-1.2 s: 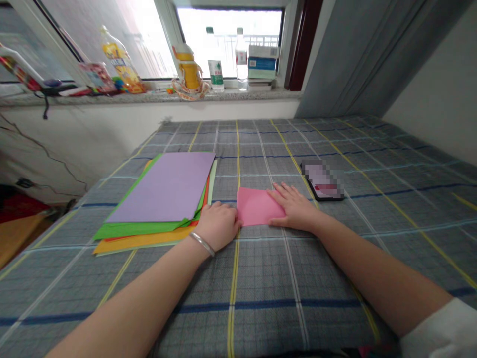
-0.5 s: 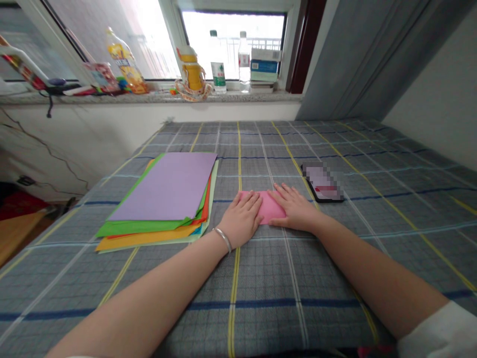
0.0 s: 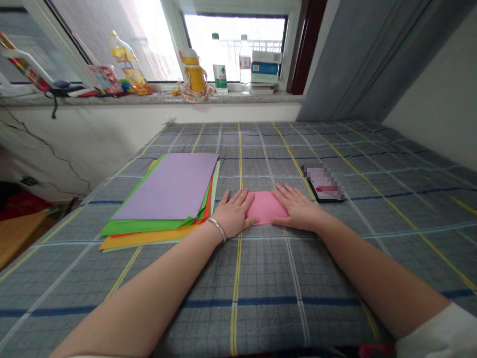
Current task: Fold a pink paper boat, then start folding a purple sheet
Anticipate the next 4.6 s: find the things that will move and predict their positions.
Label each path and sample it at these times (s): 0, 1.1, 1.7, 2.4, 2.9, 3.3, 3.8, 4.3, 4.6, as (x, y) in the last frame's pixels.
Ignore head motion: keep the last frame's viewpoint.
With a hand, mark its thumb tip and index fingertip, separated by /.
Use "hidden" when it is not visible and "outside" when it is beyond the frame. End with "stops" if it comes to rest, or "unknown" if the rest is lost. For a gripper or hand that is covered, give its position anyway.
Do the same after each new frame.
left hand: (258, 219)/(253, 195) (256, 212)/(256, 196) (266, 228)/(269, 202) (265, 217)/(266, 212) (266, 216)/(264, 215) (266, 214)/(260, 215) (265, 214)/(261, 214) (266, 211)/(261, 212) (264, 210)/(258, 212)
right hand: (271, 222)/(272, 192) (275, 225)/(278, 190) (276, 224)/(270, 212) (274, 211)/(276, 214) (274, 213)/(273, 215) (278, 212)/(276, 214) (281, 212)/(280, 213) (295, 209)/(294, 210) (301, 204)/(301, 206)

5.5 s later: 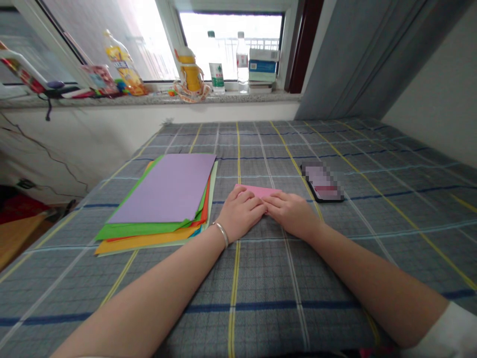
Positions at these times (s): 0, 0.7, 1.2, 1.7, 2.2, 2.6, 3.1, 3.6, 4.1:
left hand: (265, 210)/(261, 210) (260, 208)/(257, 208) (254, 208)/(251, 210) (242, 206)/(238, 208) (257, 211)/(254, 213) (254, 213)/(251, 214) (249, 210)/(246, 211) (248, 209)/(235, 203) (240, 204)/(232, 200)
right hand: (265, 212)/(261, 208) (275, 209)/(267, 204) (282, 205)/(274, 200) (287, 204)/(278, 202) (276, 210)/(269, 207) (274, 215)/(276, 217) (287, 207)/(291, 211) (287, 205)/(285, 206) (282, 208)/(284, 200)

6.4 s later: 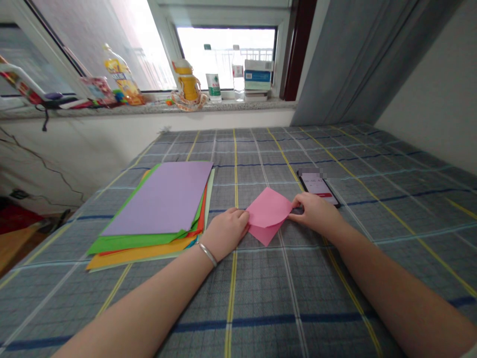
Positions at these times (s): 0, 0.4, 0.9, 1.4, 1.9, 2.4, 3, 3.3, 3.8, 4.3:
pink paper sheet: (268, 214) (267, 213) (263, 211) (265, 207) (261, 201) (262, 201) (262, 202) (261, 201) (261, 200) (272, 207)
left hand: (250, 224)/(247, 223) (243, 218)/(243, 216) (244, 215)/(245, 211) (246, 217)/(248, 214) (242, 221)/(245, 218) (244, 219)/(249, 217) (249, 218)/(246, 214) (249, 217)/(246, 216) (242, 222)/(246, 213) (244, 226)/(252, 208)
right hand: (287, 214)/(296, 210) (287, 212)/(295, 208) (276, 226)/(260, 219) (270, 229)/(262, 228) (273, 212)/(283, 221) (273, 211)/(280, 218) (276, 209)/(283, 217) (275, 207)/(281, 214) (276, 208)/(280, 214) (275, 210)/(277, 211)

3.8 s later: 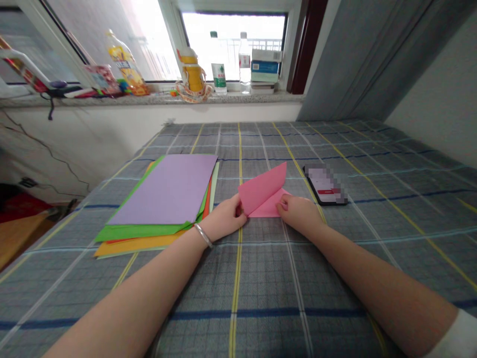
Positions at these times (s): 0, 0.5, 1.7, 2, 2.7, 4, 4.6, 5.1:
pink paper sheet: (265, 195) (276, 202) (264, 194) (264, 194) (265, 194) stops
left hand: (246, 216)/(250, 208) (248, 220)/(257, 203) (258, 210)/(264, 200) (259, 209)/(268, 199) (260, 213)/(267, 200) (255, 215)/(262, 197) (252, 214)/(263, 205) (249, 214)/(262, 205)
right hand: (281, 203)/(285, 209) (280, 205)/(281, 206) (280, 203)/(283, 209) (280, 203)/(284, 210) (269, 220)/(262, 220) (277, 223)/(265, 222) (287, 221)/(280, 224) (300, 223)/(293, 226)

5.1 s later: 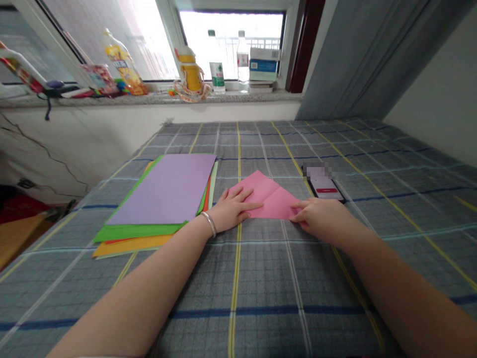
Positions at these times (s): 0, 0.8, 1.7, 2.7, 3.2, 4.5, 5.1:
pink paper sheet: (265, 197) (266, 197) (262, 190) (262, 190) (257, 186) (253, 190) (259, 193)
left hand: (248, 213)/(262, 205) (244, 216)/(260, 208) (266, 215)/(265, 211) (262, 209)/(258, 209) (255, 201)/(255, 203) (263, 212)/(257, 213) (258, 209)/(254, 213)
right hand: (300, 221)/(293, 224) (310, 219)/(308, 225) (270, 210)/(270, 211) (281, 210)/(280, 211) (292, 203)/(291, 205) (272, 213)/(273, 217) (288, 209)/(286, 213)

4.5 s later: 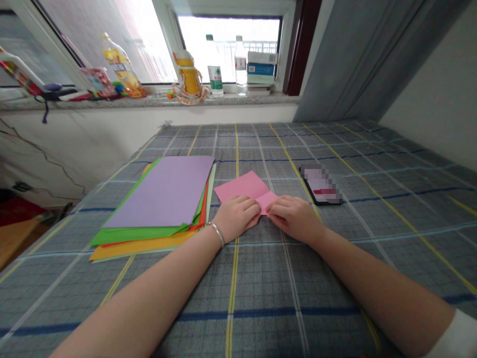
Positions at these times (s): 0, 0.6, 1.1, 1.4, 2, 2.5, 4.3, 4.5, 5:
pink paper sheet: (250, 192) (257, 195) (261, 195) (262, 197) (259, 194) (257, 194) (268, 200) (270, 208) (267, 211)
left hand: (261, 214)/(255, 214) (256, 211)/(252, 215) (252, 209)/(249, 214) (251, 216)/(250, 220) (260, 218)/(265, 205) (246, 211)/(253, 202) (244, 198)/(223, 174) (242, 204)/(224, 176) (241, 207)/(243, 187)
right hand: (270, 215)/(271, 219) (286, 211)/(283, 214) (294, 206)/(294, 210) (292, 209)/(291, 211) (283, 213)/(282, 217) (285, 214)/(287, 216) (286, 205)/(284, 201) (288, 213)/(286, 201) (287, 214)/(289, 182)

